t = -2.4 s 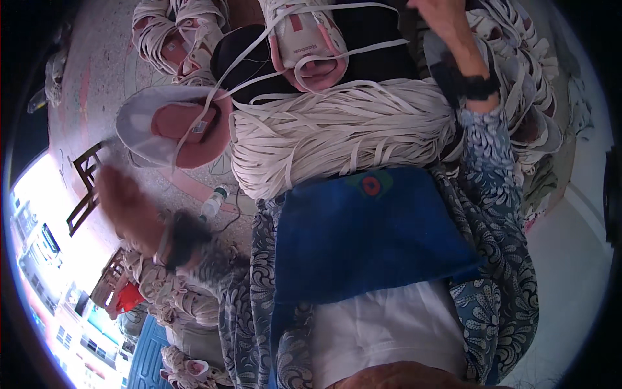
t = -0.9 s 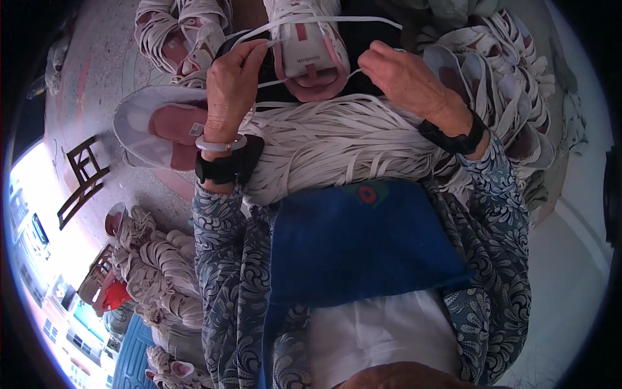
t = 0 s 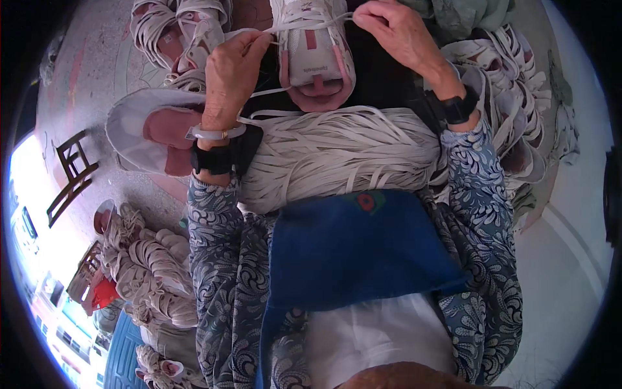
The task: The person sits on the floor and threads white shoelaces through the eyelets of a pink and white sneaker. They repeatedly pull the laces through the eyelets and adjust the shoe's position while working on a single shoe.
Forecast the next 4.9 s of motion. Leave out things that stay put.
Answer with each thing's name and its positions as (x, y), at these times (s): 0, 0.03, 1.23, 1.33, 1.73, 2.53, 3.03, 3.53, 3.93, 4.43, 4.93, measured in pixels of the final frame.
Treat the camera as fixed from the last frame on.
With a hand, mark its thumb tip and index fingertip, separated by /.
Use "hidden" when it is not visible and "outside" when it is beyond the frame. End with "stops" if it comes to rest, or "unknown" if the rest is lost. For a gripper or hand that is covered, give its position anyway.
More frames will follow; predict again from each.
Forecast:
white shoelace: (309, 25) (309, 26) (310, 22) (309, 22) (312, 20) (302, 20) (299, 14) (294, 7) (299, 37) (333, 57) (335, 73)
left hand: (266, 38)/(261, 34) (267, 38)/(263, 35) (269, 30)/(275, 34) (270, 28)/(276, 33) (282, 19)/(276, 31) (291, 49)/(282, 29) (281, 41)/(274, 28) (279, 38)/(273, 25) (299, 45)/(329, 61) (439, 264)/(452, 248) (290, 57)/(286, 56)
right hand: (355, 16)/(359, 15) (356, 19)/(360, 18) (346, 22)/(354, 21) (345, 26)/(354, 18) (352, 44)/(356, 30) (311, 49)/(316, 44) (294, 30)/(300, 25) (291, 34)/(296, 26) (303, 237)/(301, 224) (362, 58)/(335, 72) (340, 132)/(331, 146)

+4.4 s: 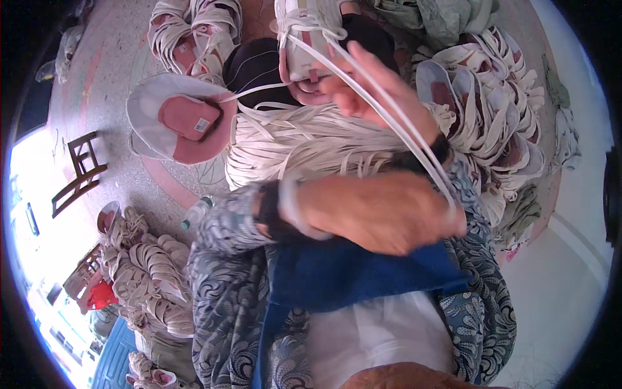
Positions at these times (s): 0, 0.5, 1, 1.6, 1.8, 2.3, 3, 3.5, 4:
white shoelace: (321, 47) (326, 65) (320, 70) (303, 64) (299, 63) (317, 54) (308, 37) stops
left hand: (432, 235)/(446, 222) (290, 56)/(288, 58) (292, 32)/(289, 29) (268, 37)/(273, 38) (297, 65)/(303, 79) (326, 85)/(343, 96) (80, 205)/(80, 190) (123, 146)/(109, 135) (270, 60)/(272, 66)
right hand: (348, 52)/(326, 65) (329, 112)/(323, 128) (306, 113)/(304, 130) (285, 146)/(291, 142) (280, 150)/(284, 143) (326, 59)/(305, 56) (423, 36)/(417, 37) (417, 15)/(416, 18) (357, 49)/(354, 38)

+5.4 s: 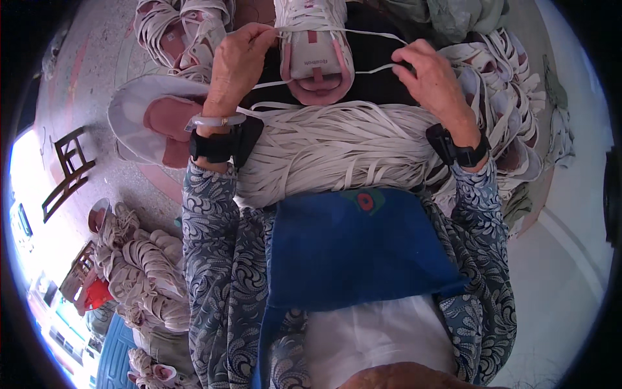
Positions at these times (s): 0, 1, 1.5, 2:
right hand: (399, 65)/(400, 58) (353, 33)/(356, 30) (341, 39)/(353, 39) (344, 31)/(344, 26)

